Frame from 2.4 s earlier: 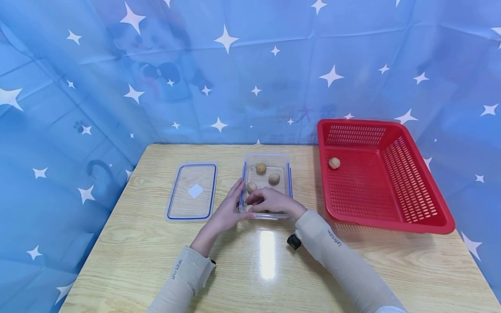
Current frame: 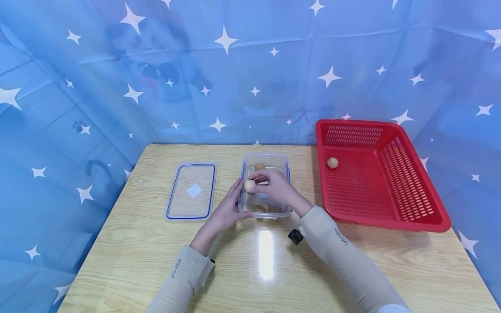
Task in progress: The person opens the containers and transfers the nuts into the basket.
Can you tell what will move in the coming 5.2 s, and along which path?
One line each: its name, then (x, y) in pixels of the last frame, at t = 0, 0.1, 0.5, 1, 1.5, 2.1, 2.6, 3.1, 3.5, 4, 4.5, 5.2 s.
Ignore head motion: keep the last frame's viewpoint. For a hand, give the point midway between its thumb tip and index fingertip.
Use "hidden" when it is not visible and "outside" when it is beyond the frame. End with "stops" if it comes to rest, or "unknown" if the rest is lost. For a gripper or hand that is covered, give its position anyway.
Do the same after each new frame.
small pale walnut: (250, 185) (250, 184) (251, 175) (257, 163) (270, 146) (294, 130) (316, 128) (329, 130) (333, 138) (336, 147) (337, 151) (337, 154)
right hand: (254, 183) (255, 181) (257, 174) (263, 161) (277, 144) (300, 128) (322, 125) (336, 126) (340, 135) (344, 144) (344, 149) (344, 153)

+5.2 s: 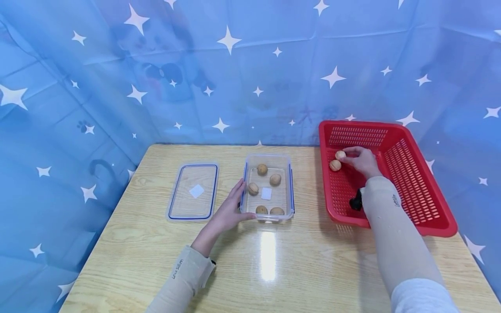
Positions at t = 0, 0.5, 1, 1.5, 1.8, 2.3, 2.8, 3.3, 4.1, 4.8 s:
right hand: (347, 154) (347, 157) (346, 158) (347, 157) (348, 156) (350, 154) (352, 148) (351, 143) (346, 137) (335, 131)

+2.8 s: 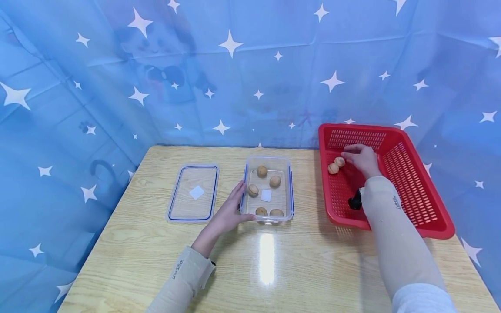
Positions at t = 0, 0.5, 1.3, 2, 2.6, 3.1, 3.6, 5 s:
right hand: (351, 150) (350, 146) (345, 140) (335, 133) (325, 134) (319, 133) (309, 137) (286, 159)

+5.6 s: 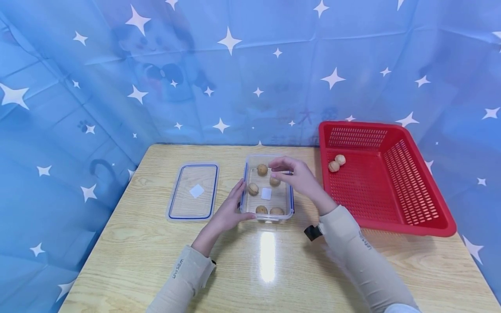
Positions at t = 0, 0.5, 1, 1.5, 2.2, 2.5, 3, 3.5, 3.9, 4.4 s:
oval brown walnut: (261, 210) (261, 210) (261, 210) (261, 210) (261, 210) (259, 210) (254, 209) stops
right hand: (276, 170) (269, 178) (266, 186) (263, 193) (261, 205) (261, 206) (262, 209) (258, 208) stops

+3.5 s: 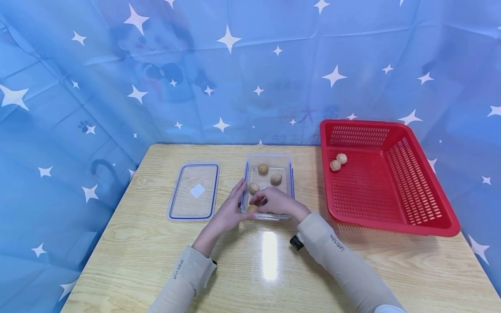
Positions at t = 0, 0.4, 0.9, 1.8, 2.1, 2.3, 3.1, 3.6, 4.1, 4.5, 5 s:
oval brown walnut: (252, 209) (252, 208) (252, 208) (252, 208) (252, 207) (252, 207) (253, 199) (255, 193) (256, 187) (257, 183) (258, 178)
right hand: (259, 208) (257, 208) (257, 208) (257, 208) (257, 207) (257, 207) (257, 199) (260, 192) (261, 186) (263, 182) (265, 177)

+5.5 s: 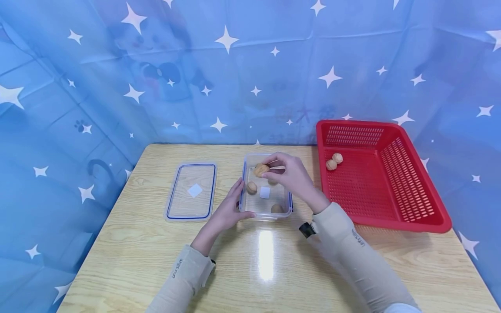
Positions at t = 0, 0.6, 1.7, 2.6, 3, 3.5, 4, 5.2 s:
oval brown walnut: (261, 170) (270, 162) (292, 146) (321, 127) (335, 122) (340, 129) (342, 142) (348, 156)
right hand: (268, 169) (277, 161) (301, 145) (329, 123) (343, 118) (349, 126) (350, 139) (356, 155)

